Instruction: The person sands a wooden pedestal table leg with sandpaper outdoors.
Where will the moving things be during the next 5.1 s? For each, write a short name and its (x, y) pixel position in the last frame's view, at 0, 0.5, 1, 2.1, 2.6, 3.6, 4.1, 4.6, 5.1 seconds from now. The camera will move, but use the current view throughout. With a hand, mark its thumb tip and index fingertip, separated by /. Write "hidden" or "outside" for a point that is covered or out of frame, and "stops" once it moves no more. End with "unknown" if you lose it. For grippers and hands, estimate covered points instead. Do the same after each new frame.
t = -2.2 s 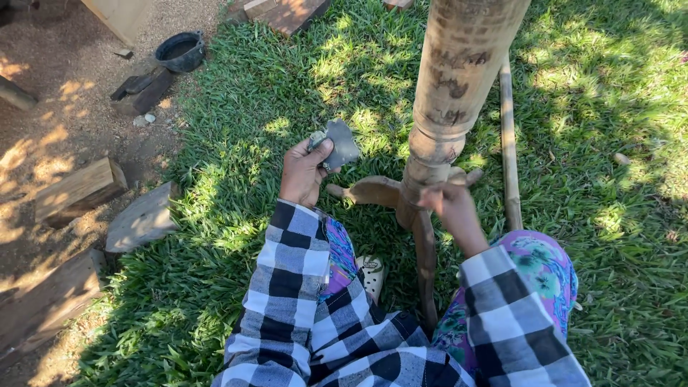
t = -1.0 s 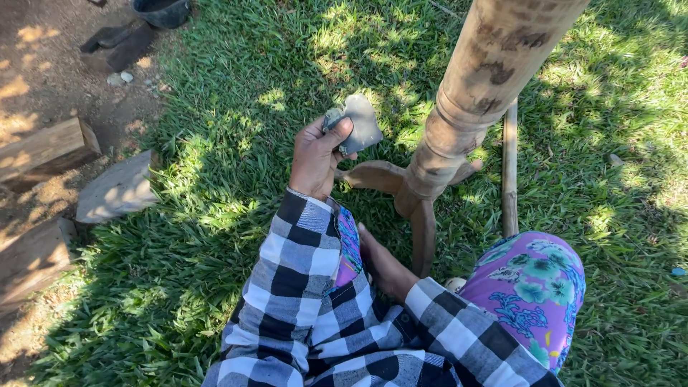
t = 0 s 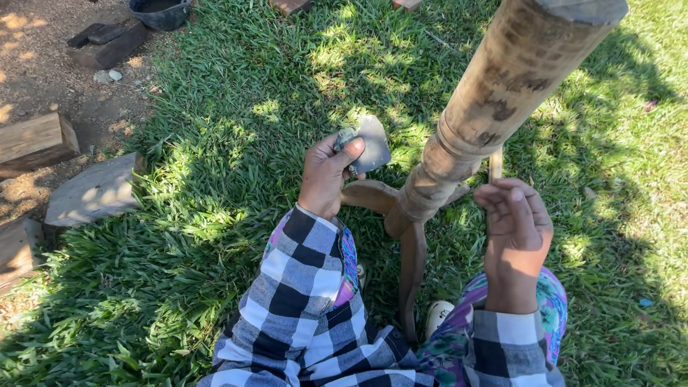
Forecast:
gray sandpaper piece: (368, 144) (482, 136) (533, 75) (480, 156) (485, 158) (491, 155) (465, 182) (503, 165) (451, 179)
left hand: (357, 141)/(361, 139) (417, 145)/(422, 142) (478, 162)/(433, 85) (475, 158)/(444, 101) (472, 150)/(439, 105) (468, 144)/(443, 103) (467, 143)/(443, 101) (464, 143)/(439, 101) (458, 129)/(439, 100)
right hand: (505, 193)/(489, 183) (491, 157)/(490, 146) (523, 102)/(522, 74) (485, 163)/(488, 142) (503, 174)/(501, 153) (506, 182)/(501, 154) (497, 178)/(492, 163) (529, 165)/(535, 166) (463, 185)/(469, 177)

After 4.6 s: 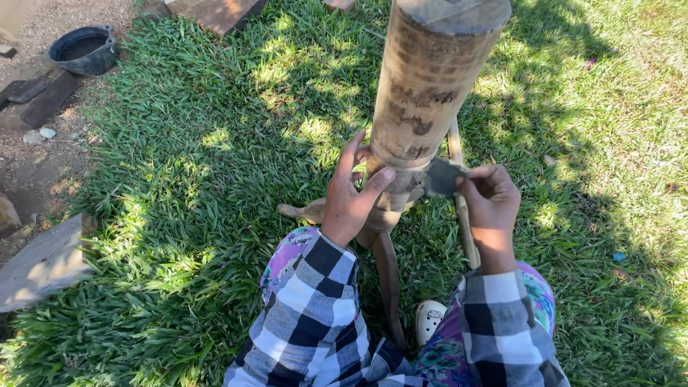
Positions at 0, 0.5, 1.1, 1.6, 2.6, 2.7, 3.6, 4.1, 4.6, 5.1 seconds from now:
gray sandpaper piece: (444, 177) (392, 204) (407, 209) (420, 186) (414, 175) (437, 168) (425, 198) (459, 166) (457, 160) (427, 182)
left hand: (391, 172)/(361, 129) (382, 159)/(361, 126) (359, 149)/(358, 130) (351, 147)/(365, 136) (359, 150)/(372, 138) (359, 151)/(371, 138) (363, 152)/(370, 139) (361, 153)/(370, 139) (364, 154)/(370, 139) (367, 154)/(371, 137)
right hand: (468, 174)/(474, 174) (405, 209)/(409, 199) (424, 204)/(431, 197) (432, 181)/(445, 182) (431, 163)/(439, 160) (444, 161)/(453, 160) (441, 189)/(449, 185) (462, 164)/(473, 167) (457, 171)/(463, 151) (439, 183)/(440, 163)

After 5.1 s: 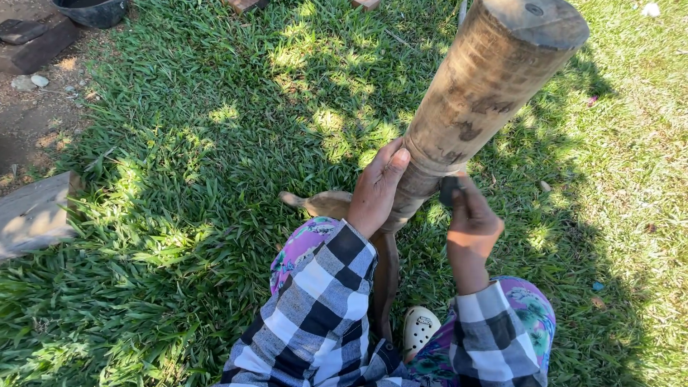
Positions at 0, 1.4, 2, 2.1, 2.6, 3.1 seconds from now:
gray sandpaper piece: (449, 190) (468, 178) (453, 184) (447, 191) (443, 194) (428, 196)
left hand: (403, 153)/(403, 137) (401, 156)/(400, 139) (402, 155)/(401, 140) (401, 157)/(400, 140) (495, 141)/(416, 43) (529, 46)/(625, 9)
right hand: (461, 193)/(465, 174) (465, 191)/(470, 172) (457, 193)/(456, 176) (454, 197)/(452, 182) (450, 192)/(464, 174) (448, 192)/(452, 179)

